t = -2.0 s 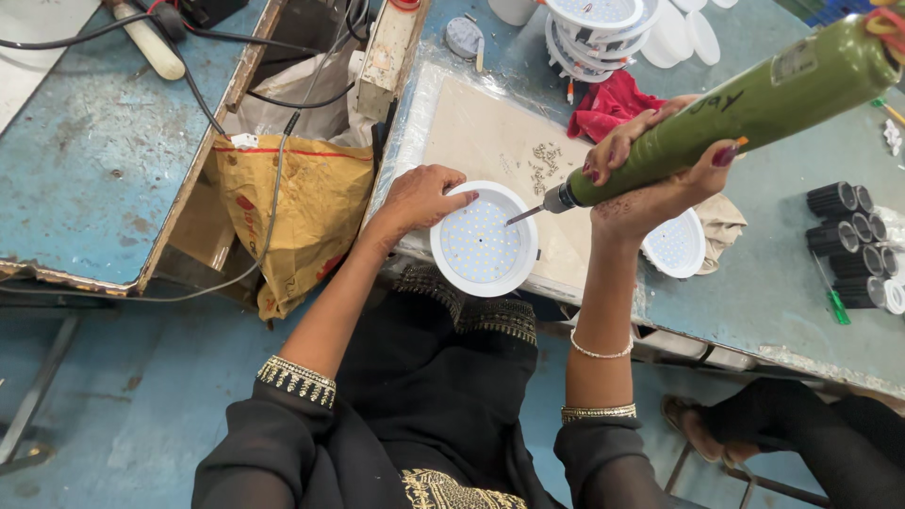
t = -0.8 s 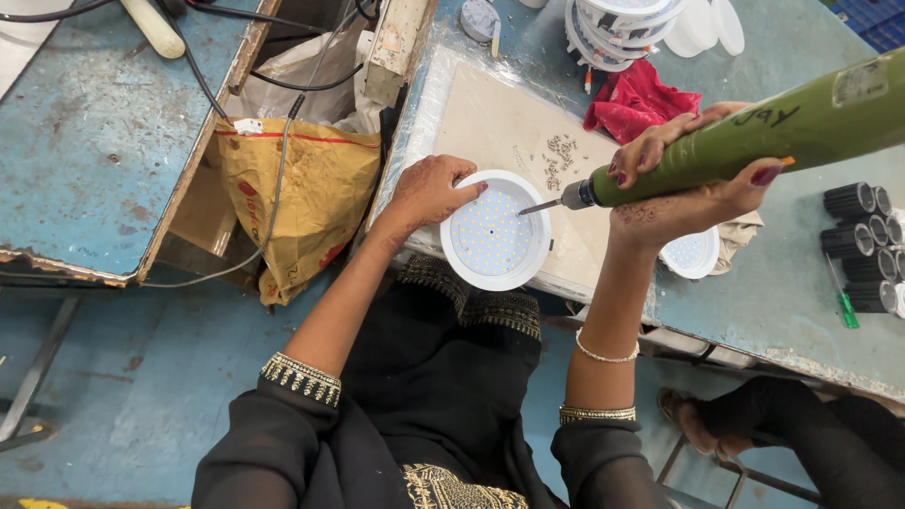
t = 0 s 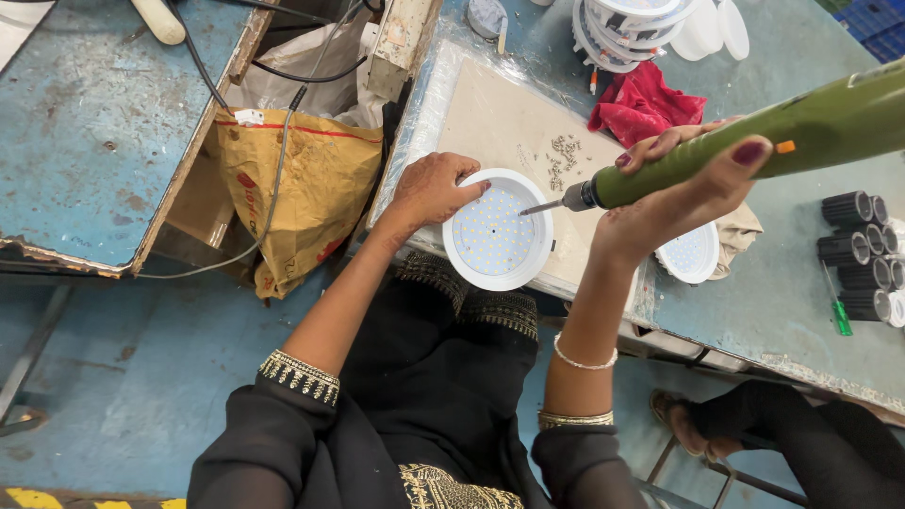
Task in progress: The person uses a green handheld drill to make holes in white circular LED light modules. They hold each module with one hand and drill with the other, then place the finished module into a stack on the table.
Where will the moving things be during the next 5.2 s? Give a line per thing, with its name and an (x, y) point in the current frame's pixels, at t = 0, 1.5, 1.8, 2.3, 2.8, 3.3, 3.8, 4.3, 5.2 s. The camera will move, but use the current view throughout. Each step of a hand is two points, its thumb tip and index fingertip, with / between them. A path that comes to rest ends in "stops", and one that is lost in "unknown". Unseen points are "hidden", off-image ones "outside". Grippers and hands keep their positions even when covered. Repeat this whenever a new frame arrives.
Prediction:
green electric drill: (742, 147) (742, 168) (741, 174) (739, 157) (725, 155) (709, 152) (709, 169) (728, 164) (723, 145)
left hand: (489, 187)/(476, 189) (484, 188)/(469, 190) (481, 186)/(467, 188) (478, 188)/(464, 190) stops
right hand: (742, 151)/(709, 127) (793, 205)/(701, 137) (748, 216)/(696, 148) (777, 195)/(698, 133) (785, 190)/(697, 133) (674, 138)/(704, 110) (660, 146)/(680, 145) (770, 195)/(695, 139) (773, 179)/(686, 123)

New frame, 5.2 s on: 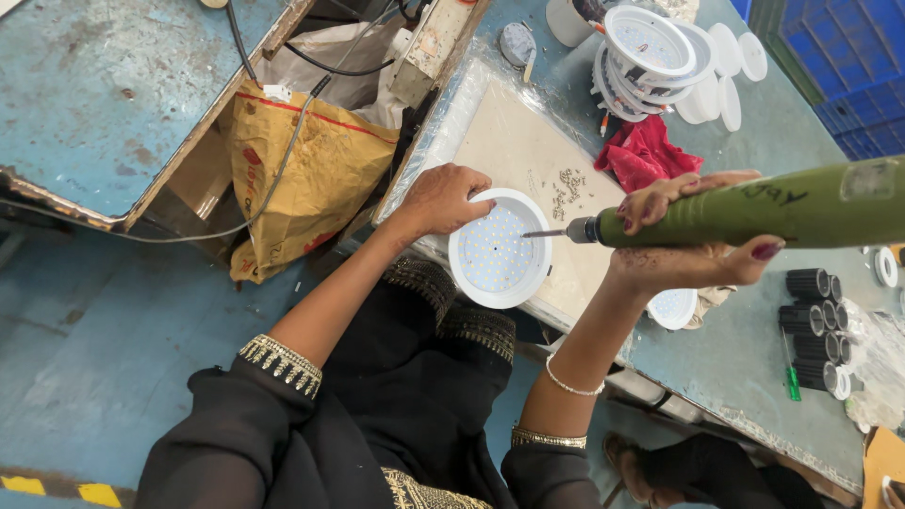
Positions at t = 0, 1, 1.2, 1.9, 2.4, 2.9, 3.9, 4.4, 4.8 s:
green electric drill: (742, 213) (744, 216) (748, 216) (757, 224) (738, 220) (727, 223) (748, 229) (750, 214) (731, 228)
right hand: (784, 252)/(710, 186) (788, 258)/(710, 181) (795, 260)/(717, 177) (807, 270)/(721, 188) (804, 260)/(707, 196) (790, 265)/(712, 200) (813, 280)/(725, 197) (809, 256)/(729, 181) (805, 278)/(704, 209)

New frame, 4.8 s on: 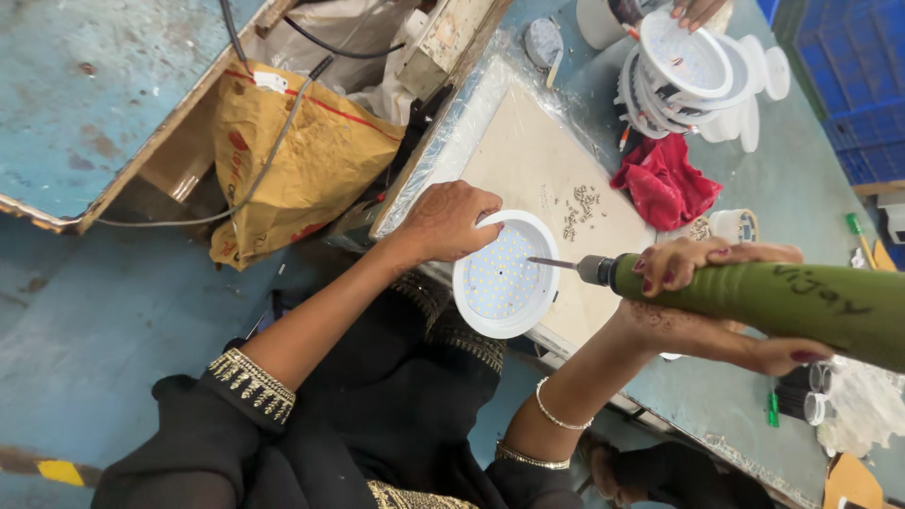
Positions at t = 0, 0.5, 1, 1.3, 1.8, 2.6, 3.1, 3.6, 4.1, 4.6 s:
green electric drill: (756, 297) (765, 263) (754, 347) (746, 338) (748, 342) (742, 348) (741, 351) (738, 353) (737, 351) (728, 386)
white round LED module: (505, 273) (506, 264) (511, 258) stops
left hand: (499, 228)/(480, 226) (500, 220)/(482, 217) (502, 217)/(490, 215) (501, 216)/(486, 214) (501, 216)/(488, 215) (501, 216)/(482, 217) (501, 216)/(486, 216) (501, 216)/(488, 214) (501, 217)/(484, 216) (506, 218)/(499, 208)
right hand: (831, 365)/(728, 269) (812, 323)/(743, 231) (824, 422)/(747, 314) (808, 407)/(749, 296) (817, 403)/(746, 303) (820, 417)/(731, 322) (820, 418)/(747, 318) (818, 424)/(743, 325) (804, 401)/(738, 317) (678, 332)/(721, 337)

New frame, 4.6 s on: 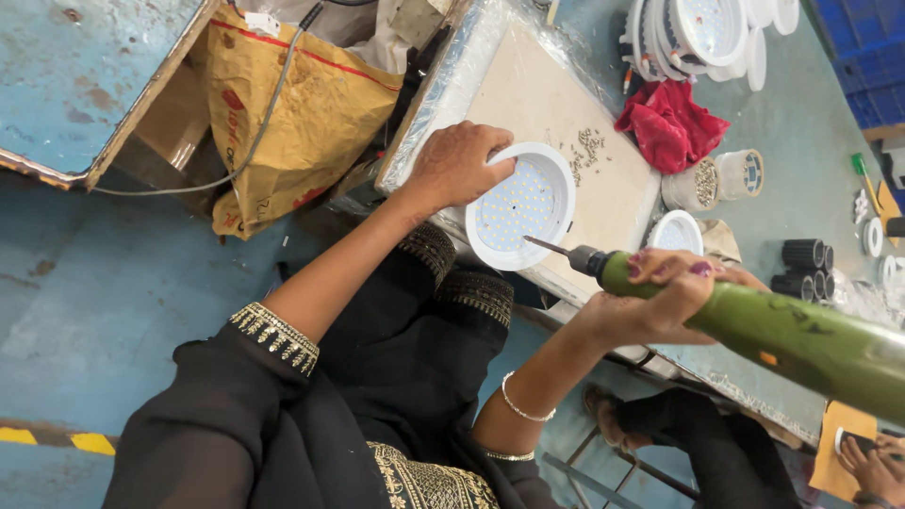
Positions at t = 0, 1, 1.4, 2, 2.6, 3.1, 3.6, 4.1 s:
green electric drill: (742, 320) (732, 318) (730, 325) (697, 351) (802, 269) (869, 244) outside outside
white round LED module: (519, 206) (518, 205) (520, 205) (517, 201) (522, 205) (519, 205) (419, 126) outside
left hand: (513, 164)/(506, 156) (525, 151)/(494, 161) (525, 150)/(497, 160) (522, 146)/(496, 160) (529, 149)/(500, 161) (515, 161)/(477, 164) (343, 87)/(350, 84) outside
right hand: (695, 266)/(739, 270) (679, 251)/(722, 240) (676, 251)/(720, 246) (637, 262)/(695, 259) (733, 169)/(765, 157) (887, 75)/(874, 69) outside (648, 270)/(682, 270)

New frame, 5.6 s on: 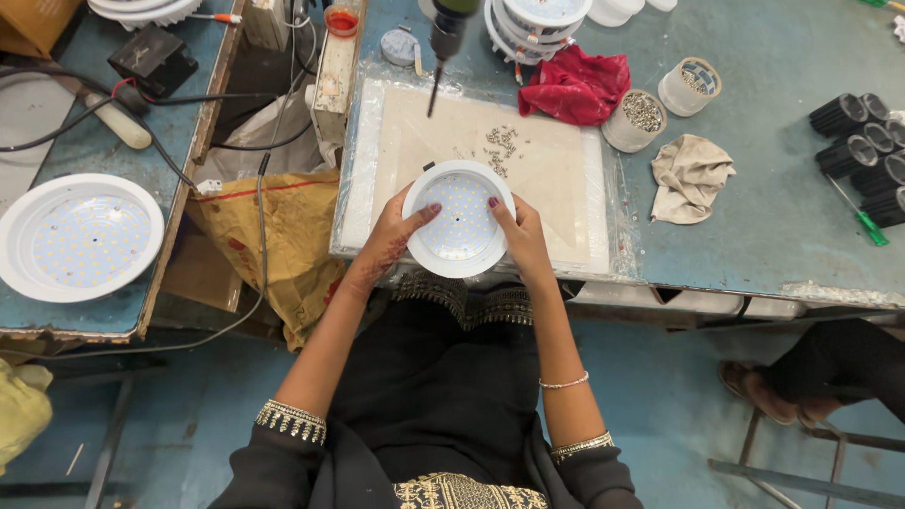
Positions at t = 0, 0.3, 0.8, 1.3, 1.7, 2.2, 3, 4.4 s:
left hand: (437, 207)/(439, 185) (434, 215)/(431, 180) (436, 207)/(431, 184) (440, 205)/(435, 189) (440, 210)/(435, 184) (438, 209)/(408, 174) (441, 200)/(402, 184) (439, 223)/(438, 191)
right hand: (494, 204)/(484, 197) (491, 210)/(485, 195) (486, 231)/(483, 195) (481, 242)/(480, 197) (490, 216)/(483, 196) (489, 228)/(486, 198) (481, 242)/(477, 198) (492, 224)/(491, 198)

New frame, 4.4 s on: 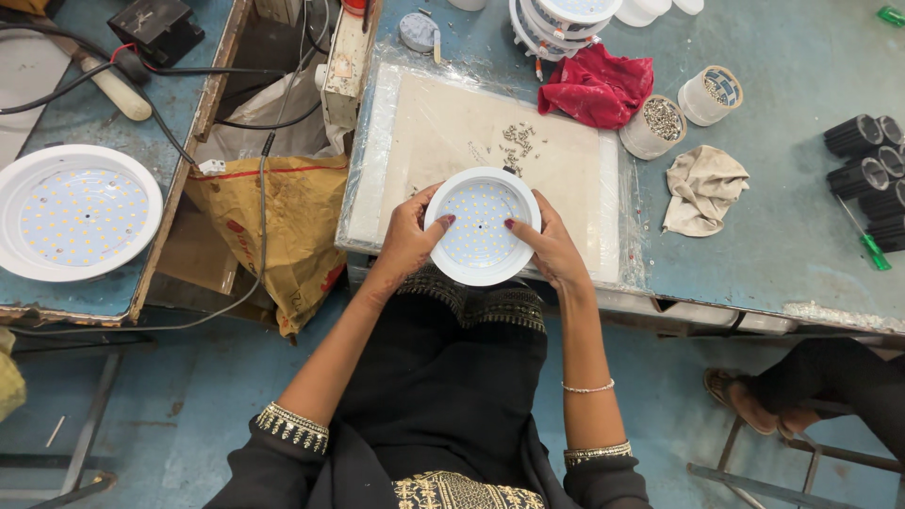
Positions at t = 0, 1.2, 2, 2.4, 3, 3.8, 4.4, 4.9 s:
left hand: (452, 219)/(453, 186) (460, 210)/(455, 197) (461, 217)/(456, 189) (461, 213)/(456, 191) (457, 218)/(456, 188) (456, 226)/(463, 188) (503, 153)/(506, 146) (513, 145)/(513, 139)
right hand: (507, 224)/(507, 197) (506, 229)/(504, 205) (510, 224)/(507, 203) (506, 232)/(508, 201) (506, 225)/(505, 211) (505, 226)/(506, 213) (550, 214)/(541, 210) outside

